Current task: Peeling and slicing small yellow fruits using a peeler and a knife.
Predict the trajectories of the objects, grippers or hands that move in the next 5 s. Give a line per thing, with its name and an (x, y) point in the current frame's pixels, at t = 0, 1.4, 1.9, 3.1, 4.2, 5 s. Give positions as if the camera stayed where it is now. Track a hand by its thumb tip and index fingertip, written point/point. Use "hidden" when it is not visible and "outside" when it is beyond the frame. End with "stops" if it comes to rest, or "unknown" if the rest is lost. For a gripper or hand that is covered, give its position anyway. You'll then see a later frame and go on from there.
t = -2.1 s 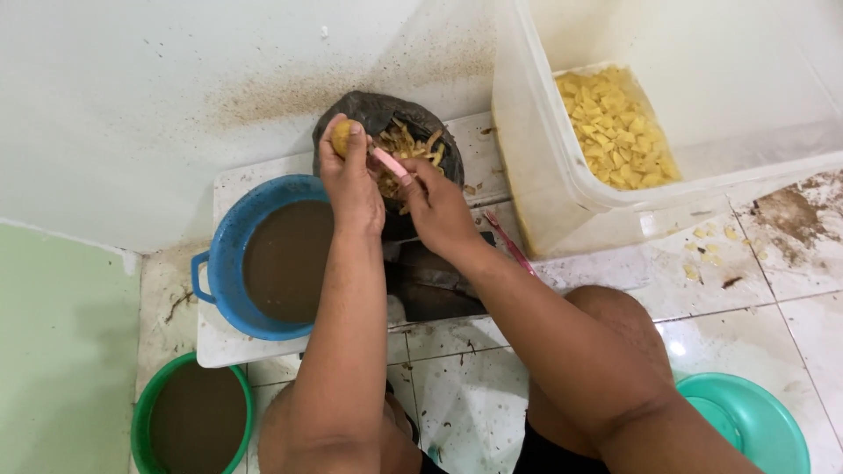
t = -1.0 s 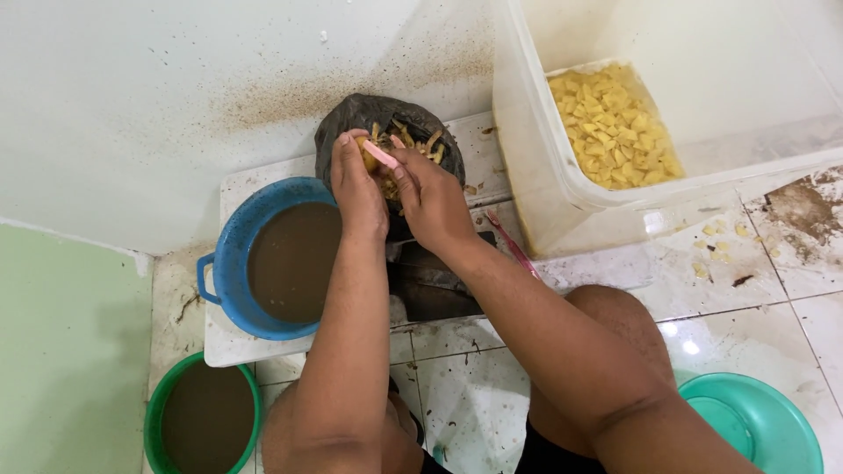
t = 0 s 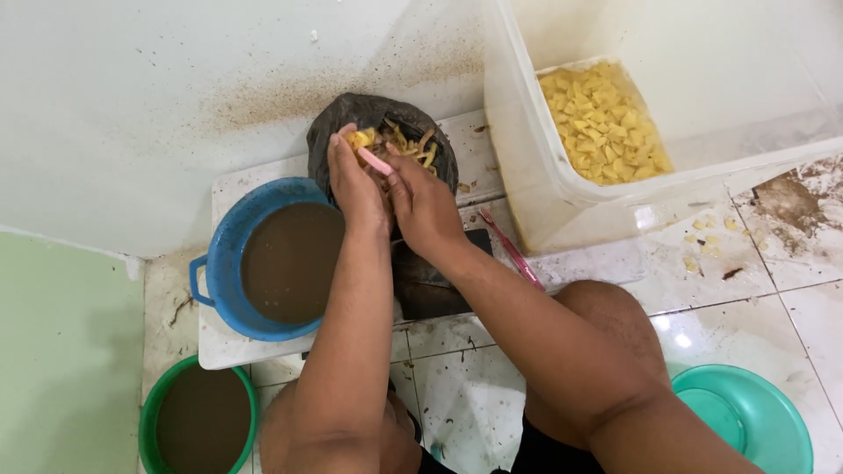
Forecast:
pink peeler: (379, 162) (383, 169) (383, 153) (384, 155) (386, 155) (378, 184)
left hand: (337, 139)/(355, 122) (338, 128)/(329, 114) (335, 136)/(358, 130) (348, 143)/(355, 127) (347, 142)/(369, 133) (342, 152)/(352, 132)
right hand: (388, 171)/(381, 153) (396, 173)/(391, 162) (399, 157)/(389, 138) (396, 167)/(394, 146) (403, 161)/(396, 143) (389, 196)/(379, 180)

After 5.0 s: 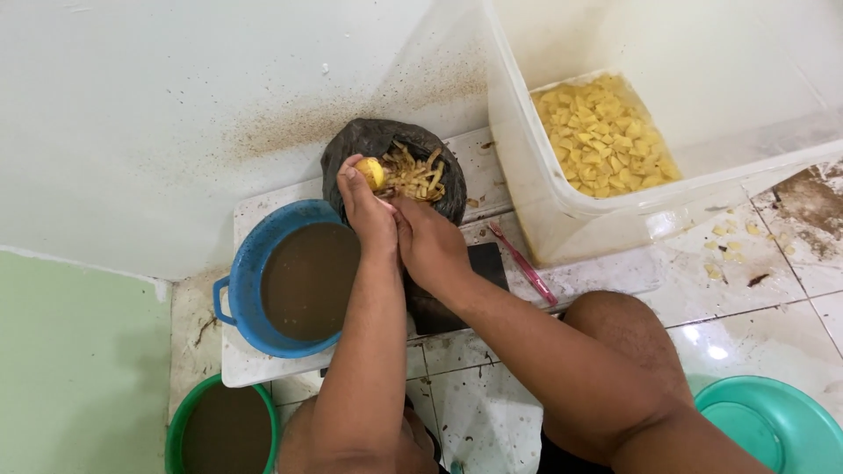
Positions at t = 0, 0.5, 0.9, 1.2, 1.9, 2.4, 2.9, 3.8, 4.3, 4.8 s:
small yellow potato-like fruit: (370, 172) (364, 173) (374, 176) (367, 177) (383, 170) (382, 173) (376, 169) (354, 169) (355, 172) (351, 176)
pink peeler: (387, 204) (391, 182) (390, 178) (384, 192) (412, 152) (395, 172) (391, 176) (384, 188) (377, 202) (388, 181)
left hand: (353, 175)/(362, 156) (348, 169)/(356, 151) (361, 169)/(373, 153) (344, 172)/(359, 166) (384, 173)/(383, 151) (372, 173)/(382, 147) (361, 170)/(372, 148) (336, 171)/(339, 151) stops
right hand: (398, 215)/(389, 201) (404, 186)/(398, 171) (402, 187)/(398, 169) (397, 204)/(393, 184) (431, 163)/(417, 147) (407, 179)/(402, 161) (402, 185)/(399, 167) (397, 196)/(388, 179) (386, 212)/(379, 194) (401, 187)/(390, 176)

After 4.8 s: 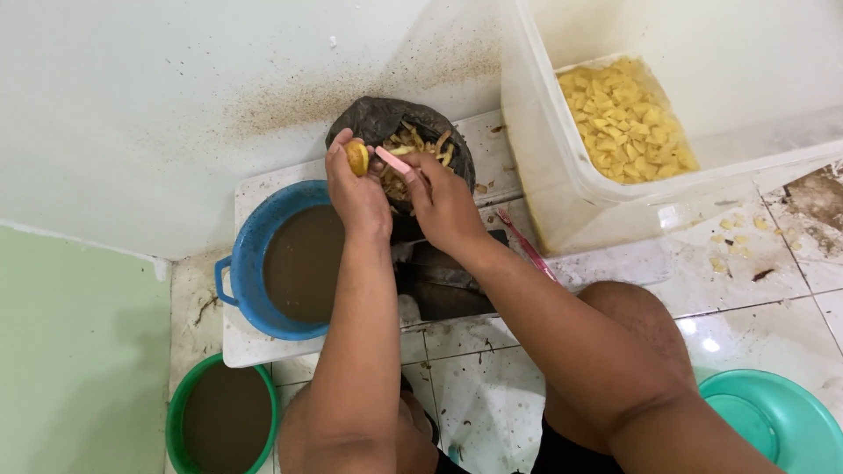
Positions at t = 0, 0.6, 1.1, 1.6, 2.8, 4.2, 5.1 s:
small yellow potato-like fruit: (357, 157) (374, 158) (371, 149) (367, 152) (374, 165) (359, 161) (365, 160)
pink peeler: (396, 162) (393, 162) (390, 170) (387, 186) (391, 162) (386, 186) (394, 164)
left hand: (338, 152)/(345, 133) (357, 150)/(376, 135) (352, 149)/(366, 130) (346, 150)/(353, 130) (356, 149)/(367, 141) (338, 161)/(348, 151) (335, 148)/(362, 143)
right hand: (409, 169)/(398, 157) (402, 173)/(398, 154) (401, 180)/(393, 164) (398, 195)/(388, 182) (401, 165)/(394, 152) (396, 195)/(390, 185) (409, 168)/(403, 155)

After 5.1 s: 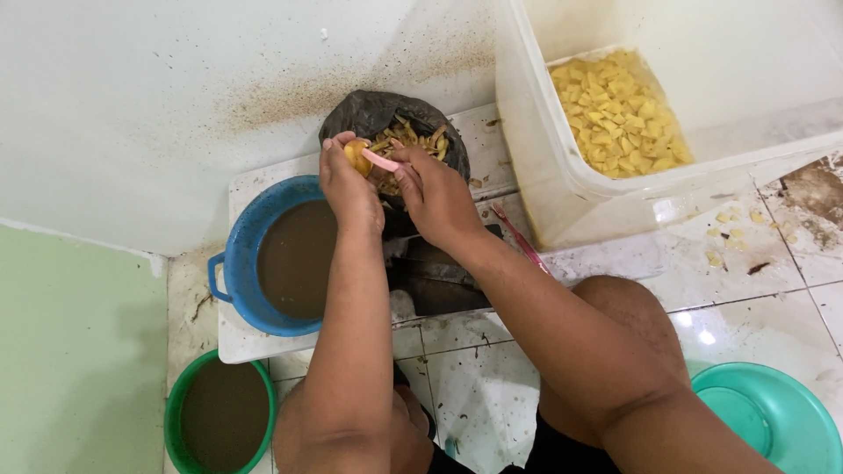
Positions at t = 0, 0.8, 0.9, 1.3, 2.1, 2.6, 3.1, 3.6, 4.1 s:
pink peeler: (385, 161) (380, 168) (378, 171) (391, 156) (380, 170) (388, 155) (409, 166) (382, 158) (382, 156)
left hand: (326, 145)/(353, 140) (325, 142)/(355, 145) (321, 143)/(353, 144) (353, 141)/(362, 122) (325, 137)/(322, 129) (334, 152)/(346, 145) (345, 138)/(344, 137) (339, 139)/(359, 134) (337, 137)/(361, 130)
right hand: (400, 165)/(394, 151) (392, 177)/(389, 162) (389, 180)/(386, 165) (404, 166)/(399, 152) (392, 182)/(388, 172) (405, 161)/(394, 152) (420, 163)/(410, 162) (399, 161)/(387, 149) (393, 160)/(388, 145)

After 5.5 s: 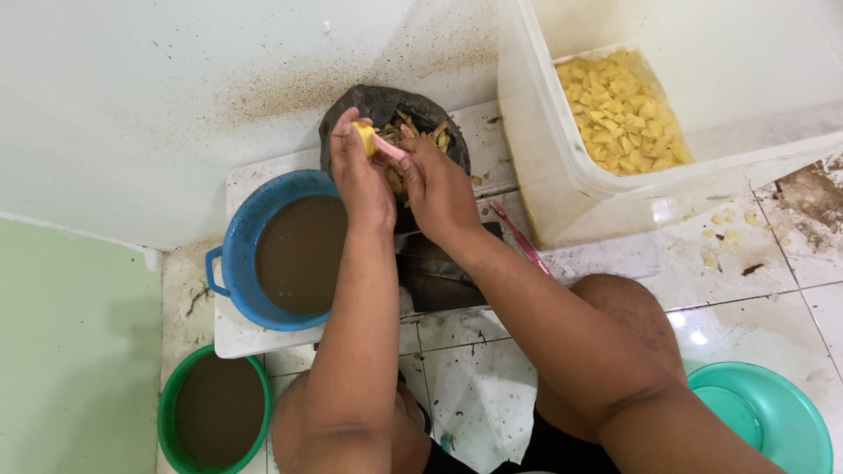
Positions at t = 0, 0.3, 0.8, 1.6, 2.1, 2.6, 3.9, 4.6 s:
pink peeler: (391, 147) (388, 153) (381, 172) (390, 151) (396, 155) (390, 167) (386, 158) (379, 165)
left hand: (343, 127)/(353, 111) (345, 127)/(357, 111) (329, 131)/(349, 115) (335, 132)/(360, 130) (351, 134)/(363, 123) (347, 137)/(357, 124) (332, 144)/(350, 136) (336, 142)/(353, 142)
right hand: (403, 153)/(401, 136) (396, 161)/(393, 143) (392, 182)/(385, 169) (402, 161)/(399, 143) (407, 162)/(402, 148) (398, 177)/(392, 164) (388, 166)/(389, 156) (388, 178)/(386, 164)

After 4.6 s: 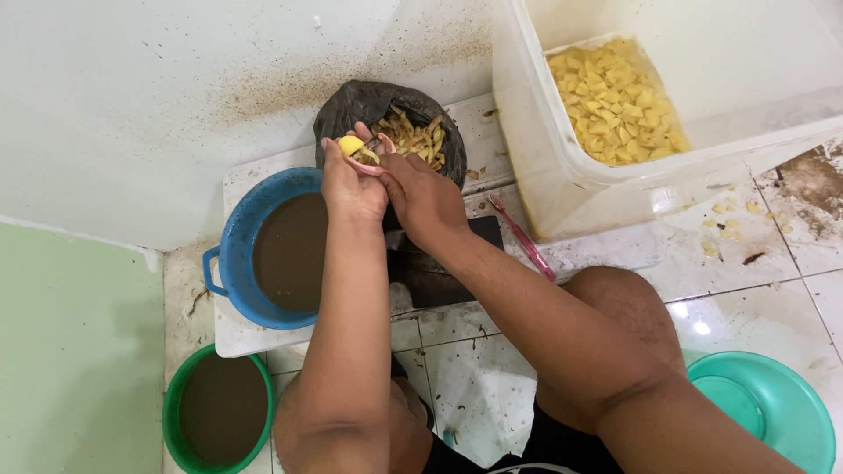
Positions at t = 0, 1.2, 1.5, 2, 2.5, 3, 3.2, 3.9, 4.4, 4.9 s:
small yellow potato-like fruit: (349, 147) (349, 149) (346, 146) (340, 146) (344, 149) (342, 145) (342, 148) (352, 138) (366, 126) (363, 128)
pink peeler: (371, 163) (377, 166) (374, 168) (411, 140) (373, 155) (366, 160) (372, 156) (384, 145) (395, 133) (392, 136)
left hand: (329, 141)/(347, 140) (321, 145)/(336, 142) (314, 138)/(330, 136) (312, 125)/(328, 122) (311, 131)/(336, 132) (309, 131)/(339, 141) (300, 135)/(340, 138) (322, 120)/(357, 125) (358, 121)/(370, 108) (352, 126)/(370, 110)
right hand: (381, 176)/(378, 162) (387, 168)/(388, 174) (391, 174)/(384, 168) (418, 144)/(404, 144) (385, 156)/(375, 142) (380, 167)/(371, 149) (381, 165)/(377, 147) (399, 149)/(391, 132) (409, 137)/(397, 124) (408, 138)/(399, 121)

